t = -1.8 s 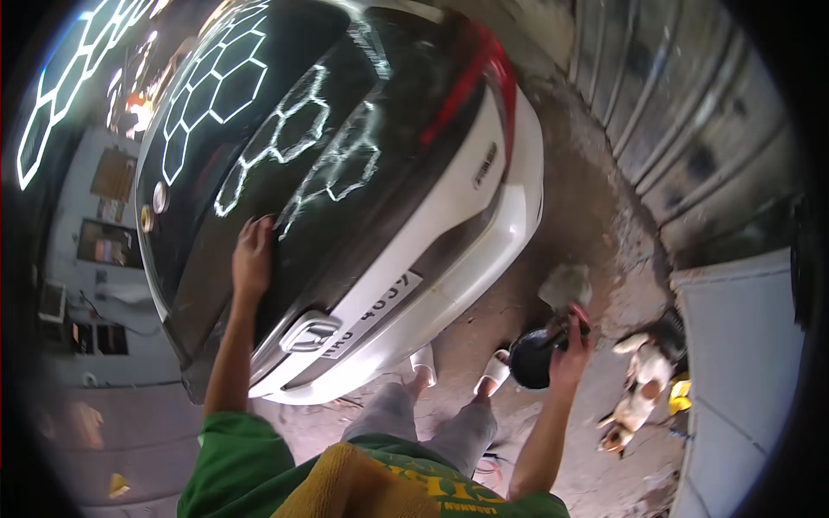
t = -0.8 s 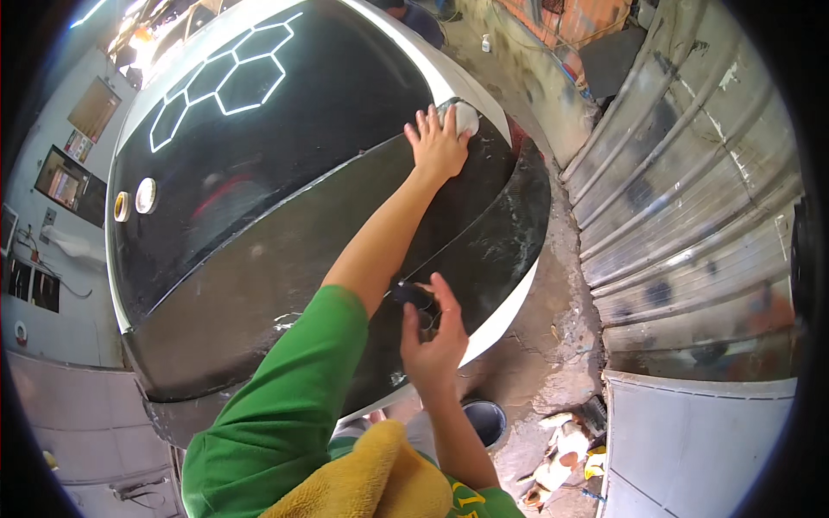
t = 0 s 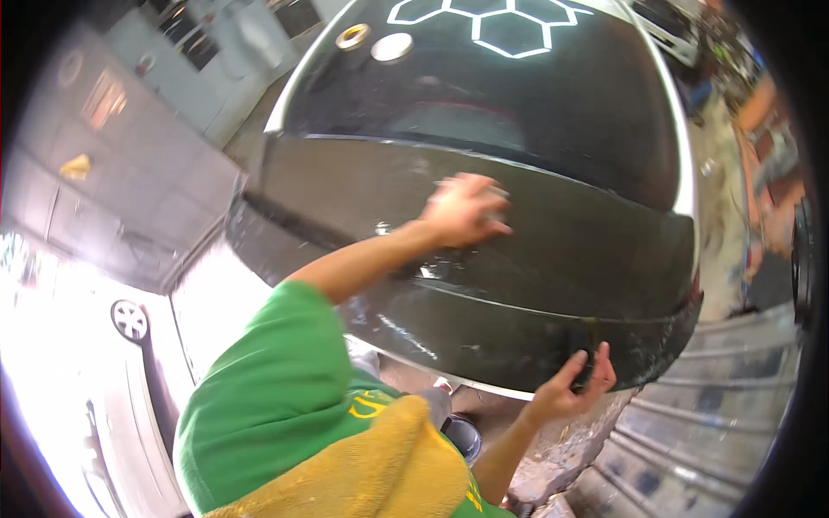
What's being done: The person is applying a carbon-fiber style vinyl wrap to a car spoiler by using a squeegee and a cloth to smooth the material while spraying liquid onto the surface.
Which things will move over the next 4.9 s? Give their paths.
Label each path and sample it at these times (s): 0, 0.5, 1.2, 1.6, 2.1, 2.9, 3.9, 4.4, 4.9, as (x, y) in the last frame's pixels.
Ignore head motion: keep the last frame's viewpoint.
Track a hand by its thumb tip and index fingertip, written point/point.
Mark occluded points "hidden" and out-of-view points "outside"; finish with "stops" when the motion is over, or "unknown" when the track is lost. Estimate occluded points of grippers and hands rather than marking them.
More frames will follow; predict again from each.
small white cloth: (484, 205) (370, 178) (278, 165) (283, 154) hidden hidden (272, 150) (268, 154) (265, 154)
dark flexible squeegee pad: (584, 363) (600, 331) (497, 181) (418, 167) (395, 177) (294, 182) (290, 136) (284, 160) (304, 201)
left hand: (502, 231)/(501, 208) (361, 155)/(360, 155) (289, 161)/(282, 153) (296, 149)/(286, 138) (296, 146)/(289, 137) (273, 154)/(270, 151) (280, 147)/(277, 143) (277, 151)/(274, 148) (274, 151)/(271, 149)
right hand: (585, 354)/(602, 344) (598, 337)/(609, 332) (471, 200)/(491, 176) (390, 178)/(408, 158) (378, 203)/(389, 176) (290, 204)/(285, 178) (283, 151)/(287, 131) (282, 182)/(278, 158) (311, 231)/(293, 210)

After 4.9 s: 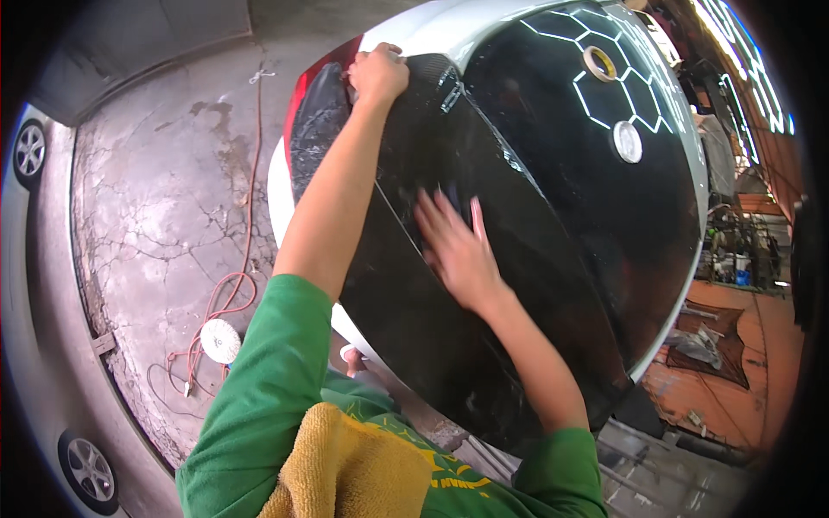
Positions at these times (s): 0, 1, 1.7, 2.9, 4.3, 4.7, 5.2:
small white cloth: (391, 56) hidden (582, 334) (596, 364) stops
dark flexible squeegee pad: (443, 211) (585, 307) (566, 404) (622, 361) (473, 139) (551, 258) (586, 328)
left hand: (402, 60)/(395, 49) (406, 57)/(403, 46) (598, 360)/(608, 341) (472, 139)/(465, 100) (451, 86)/(434, 51) (440, 83)/(421, 48) (440, 79)/(420, 44)
right hand: (427, 257)/(419, 210) (605, 330)/(602, 317) (562, 418)/(567, 417) (610, 366)/(626, 358) (459, 156)/(482, 125) (525, 256)/(552, 233) (563, 321)/(585, 309)

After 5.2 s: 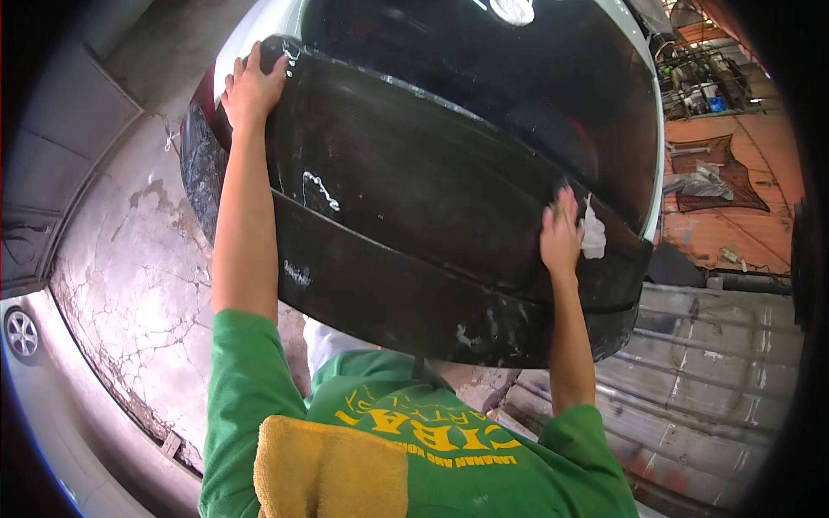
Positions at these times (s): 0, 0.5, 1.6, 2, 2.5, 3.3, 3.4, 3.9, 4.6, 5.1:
dark flexible squeegee pad: (561, 202) (435, 153) (291, 68) (298, 64) (303, 153) (306, 74) (295, 69) (281, 136) (302, 98) (263, 124)
left hand: (284, 59)/(253, 42) (297, 74)/(271, 51) (230, 108)/(236, 83) (227, 107)/(234, 88) (231, 113)/(231, 93) (225, 104)/(233, 91) (228, 105)/(234, 91) (223, 113)/(227, 97) (224, 106)/(225, 96) (209, 117)/(207, 97)
right hand: (533, 206)/(550, 184) (428, 180)/(436, 144) (285, 87)/(273, 59) (297, 99)/(275, 71) (320, 175)/(280, 157) (303, 111)/(284, 83) (287, 104)/(276, 72) (279, 151)/(264, 116) (297, 137)/(288, 96) (267, 144)/(256, 112)

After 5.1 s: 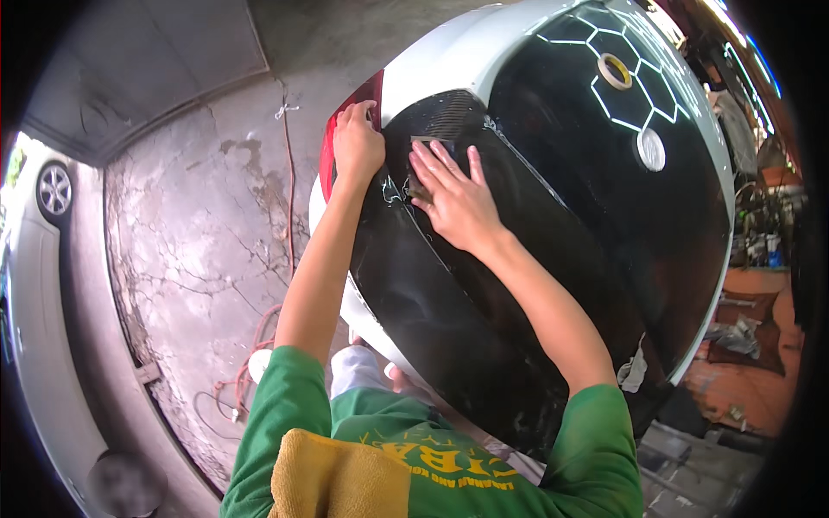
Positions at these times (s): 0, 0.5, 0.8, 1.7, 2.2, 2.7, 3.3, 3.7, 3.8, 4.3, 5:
dark flexible squeegee pad: (429, 166) (433, 120) (426, 121) (437, 164) (437, 126) (420, 164) (440, 126) (424, 142) (435, 152) (459, 123) (427, 133)
right hand: (425, 187)/(426, 150) (421, 141)/(420, 121) (424, 147)/(415, 126) (435, 167)/(428, 146) (427, 143)/(426, 121) (420, 183)/(408, 161) (430, 145)/(431, 123) (416, 165)/(415, 142) (427, 166)/(424, 140) (446, 145)/(446, 117) (418, 146)/(416, 129)

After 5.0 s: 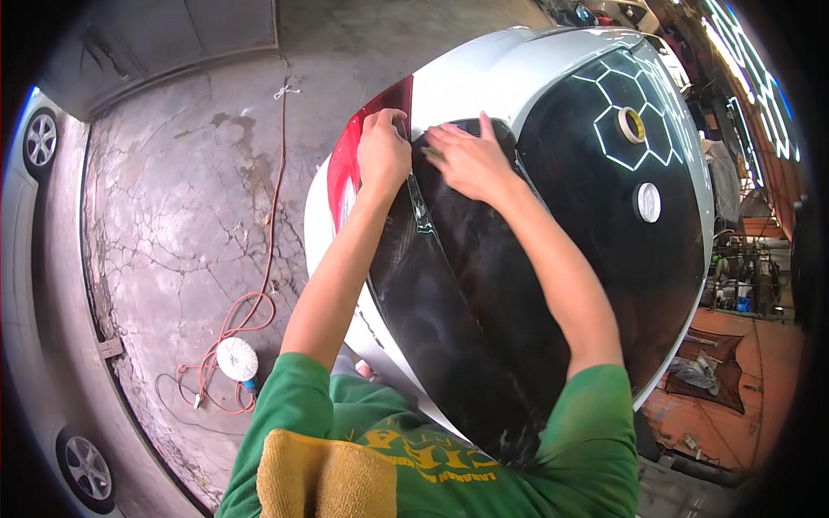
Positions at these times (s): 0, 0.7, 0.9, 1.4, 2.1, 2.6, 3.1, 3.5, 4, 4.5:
dark flexible squeegee pad: (442, 150) (525, 219) (479, 261) (458, 180) (470, 138) (439, 150) (450, 147) (468, 225) (481, 234) (586, 355)
left hand: (389, 129)/(398, 114) (464, 175)/(440, 137) (465, 160)/(452, 120) (433, 129)/(431, 128) (409, 110)/(413, 106) (384, 102)/(391, 99) (381, 107)/(389, 103) (434, 125)/(432, 114) (460, 151)/(444, 114) (459, 146)/(440, 105)
right hand: (431, 162)/(430, 144) (496, 238)/(507, 204) (468, 280)/(477, 241) (449, 182)/(464, 152) (451, 149)/(458, 122) (432, 174)/(427, 153) (440, 156)/(438, 139) (449, 247)/(451, 212) (465, 245)/(482, 209) (566, 338)/(586, 332)

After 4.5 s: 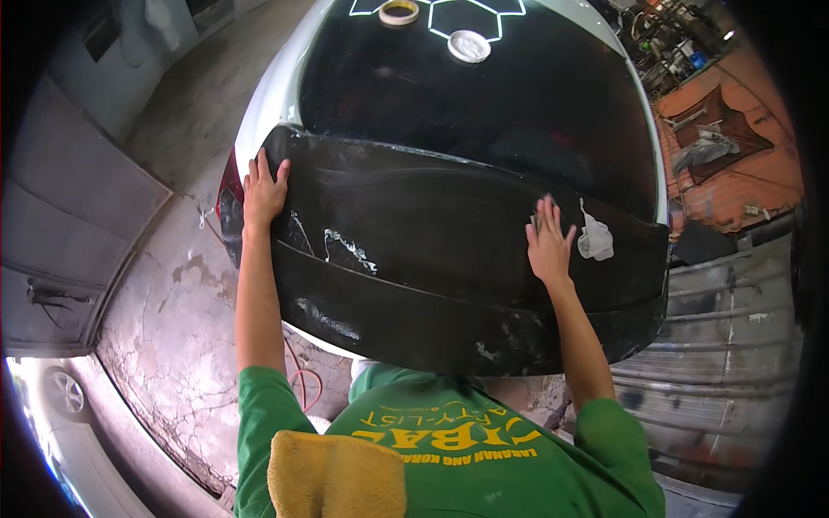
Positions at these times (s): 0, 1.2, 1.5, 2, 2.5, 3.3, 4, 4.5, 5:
dark flexible squeegee pad: (544, 218) (563, 231) (346, 217) (358, 203) (444, 184) (479, 229) (518, 213) (535, 254) (401, 210)
left hand: (286, 163)/(258, 149) (299, 163)/(260, 145) (298, 166)/(262, 148) (289, 164)/(260, 145) (284, 161)/(255, 145) (269, 170)/(243, 151) (339, 197)/(319, 175) (359, 181)/(331, 159) (340, 172)/(311, 150)
right hand: (511, 219)/(525, 197) (537, 221)/(556, 209) (346, 242)/(336, 212) (351, 229)/(350, 198) (425, 186)/(450, 168) (458, 239)/(487, 218) (509, 229)/(530, 208) (539, 265)/(541, 235) (403, 241)/(391, 212)

